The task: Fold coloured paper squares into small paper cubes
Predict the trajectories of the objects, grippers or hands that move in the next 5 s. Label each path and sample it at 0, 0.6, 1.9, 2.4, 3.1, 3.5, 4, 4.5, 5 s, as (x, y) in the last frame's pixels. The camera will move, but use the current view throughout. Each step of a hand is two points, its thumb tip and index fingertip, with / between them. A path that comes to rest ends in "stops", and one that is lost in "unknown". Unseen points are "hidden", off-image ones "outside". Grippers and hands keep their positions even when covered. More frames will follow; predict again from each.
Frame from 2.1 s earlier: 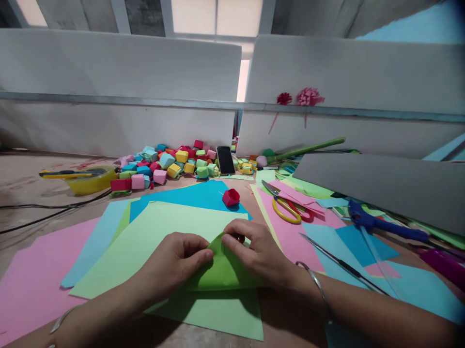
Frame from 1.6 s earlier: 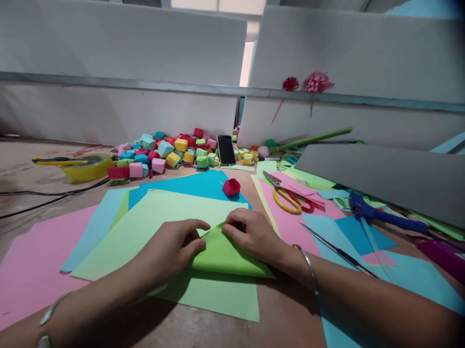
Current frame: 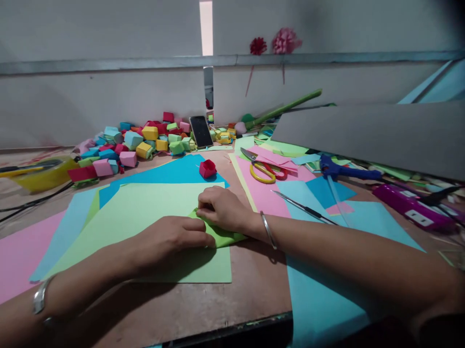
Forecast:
bright green paper square: (218, 235) (221, 227) (158, 207) (173, 211) (176, 214) (177, 216) (172, 218) (172, 215) (168, 222)
left hand: (197, 247)/(214, 248) (219, 247)/(246, 244) (141, 213)/(138, 221) (156, 218)/(146, 229) (160, 226)/(155, 219) (160, 225)/(155, 218) (156, 223)/(157, 211) (182, 275)/(167, 250) (104, 249)/(104, 245)
right hand: (199, 212)/(205, 214) (200, 214)/(203, 214) (196, 203)/(203, 213) (207, 210)/(195, 197) (200, 232)/(188, 230) (217, 226)/(222, 238) (195, 236)/(195, 239) (196, 233)/(196, 236) (196, 232)/(197, 236)

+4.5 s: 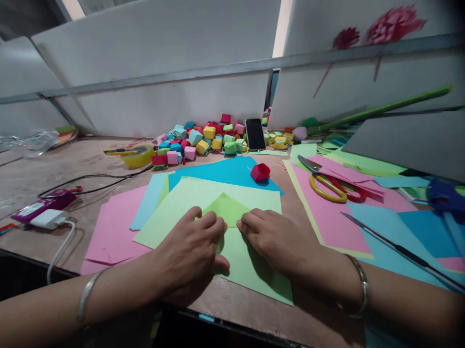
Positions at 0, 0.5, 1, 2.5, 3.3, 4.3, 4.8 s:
bright green paper square: (226, 210) (220, 215) (227, 210) (236, 213) (247, 203) (235, 206) (232, 225)
left hand: (231, 267)/(218, 240) (177, 223)/(174, 220) (219, 220)/(219, 195) (228, 210)/(228, 204) (220, 217)/(227, 179) (209, 202)/(212, 209) (200, 224)/(209, 231)
right hand: (246, 233)/(245, 236) (246, 232)/(245, 236) (250, 222)/(244, 210) (246, 214)/(245, 205) (264, 197)/(262, 192) (263, 203)/(261, 210) (255, 227)/(259, 237)

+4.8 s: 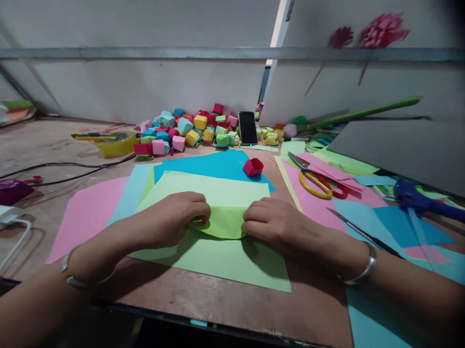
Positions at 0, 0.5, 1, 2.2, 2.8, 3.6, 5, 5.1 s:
bright green paper square: (225, 221) (224, 210) (224, 223) (234, 224) (233, 224) (229, 222) (224, 216) (222, 215)
left hand: (190, 220)/(201, 229) (202, 194)/(206, 197) (204, 205)/(206, 208) (227, 212)/(219, 212) (229, 222)/(224, 216) (219, 236)/(226, 213) (209, 225)/(204, 201) (206, 219)/(202, 197)
right hand: (250, 223)/(252, 234) (255, 198)/(254, 206) (248, 208)/(249, 215) (247, 210)/(246, 217) (248, 210)/(245, 215) (242, 260)/(241, 256) (245, 217)/(248, 203) (245, 204)/(250, 196)

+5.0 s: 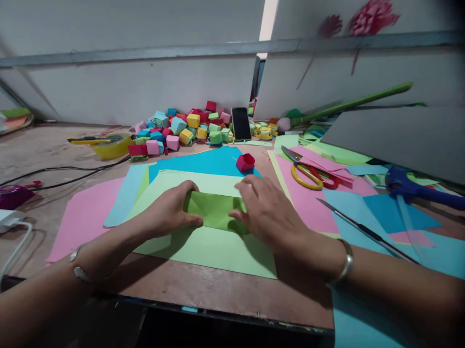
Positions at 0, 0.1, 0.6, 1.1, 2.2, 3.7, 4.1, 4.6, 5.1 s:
bright green paper square: (215, 211) (213, 210) (213, 209) (215, 215) (215, 216) (229, 213) (226, 218) (214, 212) (213, 189)
left hand: (202, 219)/(196, 197) (198, 214)/(194, 194) (195, 200)/(192, 203) (192, 208)/(189, 213) (178, 240)/(193, 243) (212, 222)/(250, 227) (212, 215)/(232, 213) (197, 182)/(201, 184) (194, 171)/(192, 163)
right hand: (235, 210)/(239, 197) (235, 198)/(241, 191) (240, 194)/(242, 203) (240, 201)/(244, 210) (239, 202)/(243, 209) (238, 203)/(243, 207) (237, 200)/(240, 203) (238, 194)/(242, 198) (243, 182)/(247, 188)

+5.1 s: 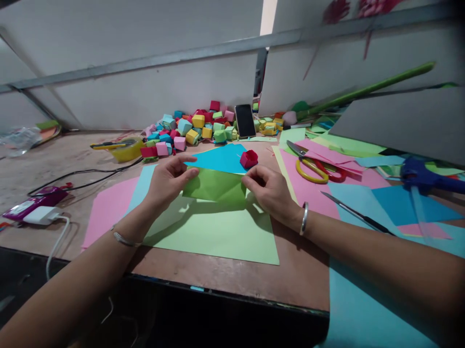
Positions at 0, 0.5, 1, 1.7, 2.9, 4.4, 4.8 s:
bright green paper square: (216, 186) (208, 179) (204, 191) (209, 176) (219, 177) (226, 193) (224, 201)
left hand: (198, 170)/(197, 162) (200, 164)/(205, 174) (190, 184)/(194, 163) (201, 184)/(201, 170) (190, 163)/(204, 160) (207, 186)/(210, 186) (205, 188)/(208, 190)
right hand: (244, 178)/(248, 184) (232, 191)/(240, 196) (236, 187)/(240, 197) (248, 170)/(243, 175) (236, 188)/(239, 190) (243, 179)/(243, 179) (241, 180)/(245, 187)

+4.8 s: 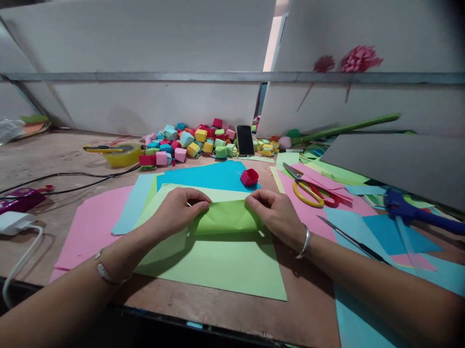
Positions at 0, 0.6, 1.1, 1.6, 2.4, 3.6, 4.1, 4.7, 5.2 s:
bright green paper square: (227, 218) (224, 224) (226, 225) stops
left hand: (208, 203)/(210, 206) (206, 210)/(210, 212) (207, 212)/(213, 215) (221, 212)/(221, 216) (226, 227)/(220, 217) (225, 231)/(221, 218) (227, 244)/(221, 217) (225, 246)/(221, 217) (227, 239)/(214, 219)
right hand: (246, 198)/(248, 206) (245, 208)/(242, 211) (245, 211)/(243, 219) (245, 212)/(243, 218) (244, 211)/(242, 218) (244, 211)/(242, 218) (236, 234)/(236, 234) (272, 251)/(275, 264) (242, 256)/(248, 260)

